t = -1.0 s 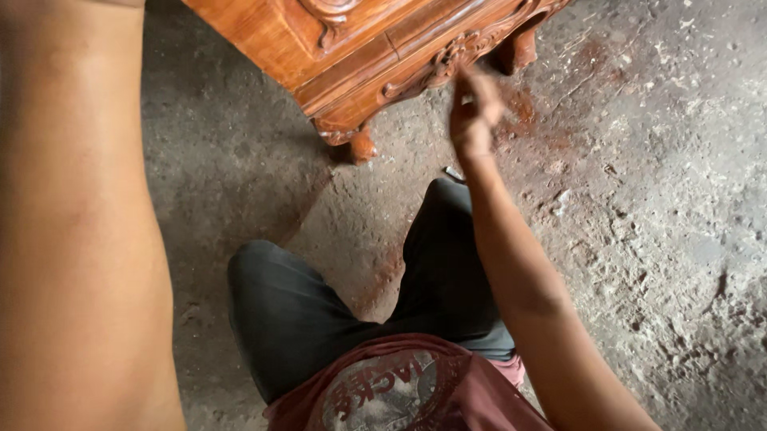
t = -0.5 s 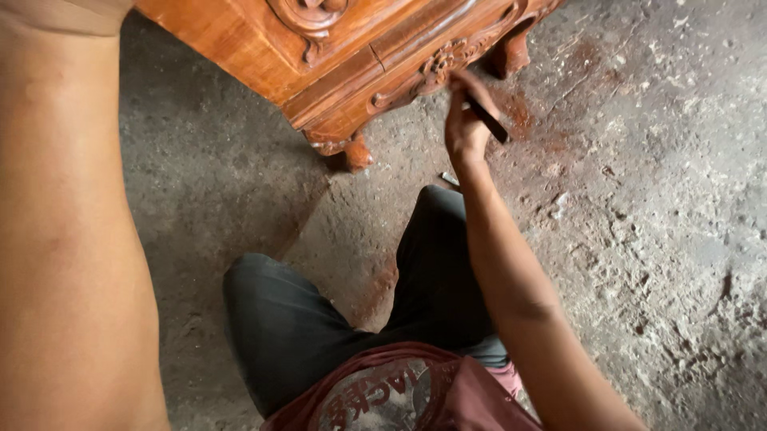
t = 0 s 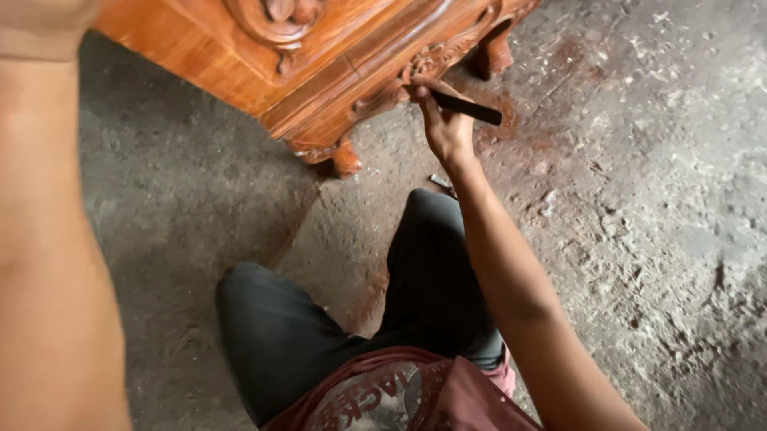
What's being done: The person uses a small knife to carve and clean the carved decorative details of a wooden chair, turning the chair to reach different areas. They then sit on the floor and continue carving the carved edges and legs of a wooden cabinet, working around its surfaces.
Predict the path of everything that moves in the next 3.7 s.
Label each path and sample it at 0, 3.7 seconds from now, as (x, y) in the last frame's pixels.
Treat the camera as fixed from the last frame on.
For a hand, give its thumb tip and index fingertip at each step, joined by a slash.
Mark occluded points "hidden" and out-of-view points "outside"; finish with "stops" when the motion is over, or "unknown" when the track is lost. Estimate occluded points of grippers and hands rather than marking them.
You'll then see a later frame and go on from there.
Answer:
small dark carving knife: (455, 104) (482, 134)
right hand: (429, 69)/(423, 64) (451, 136)/(456, 131)

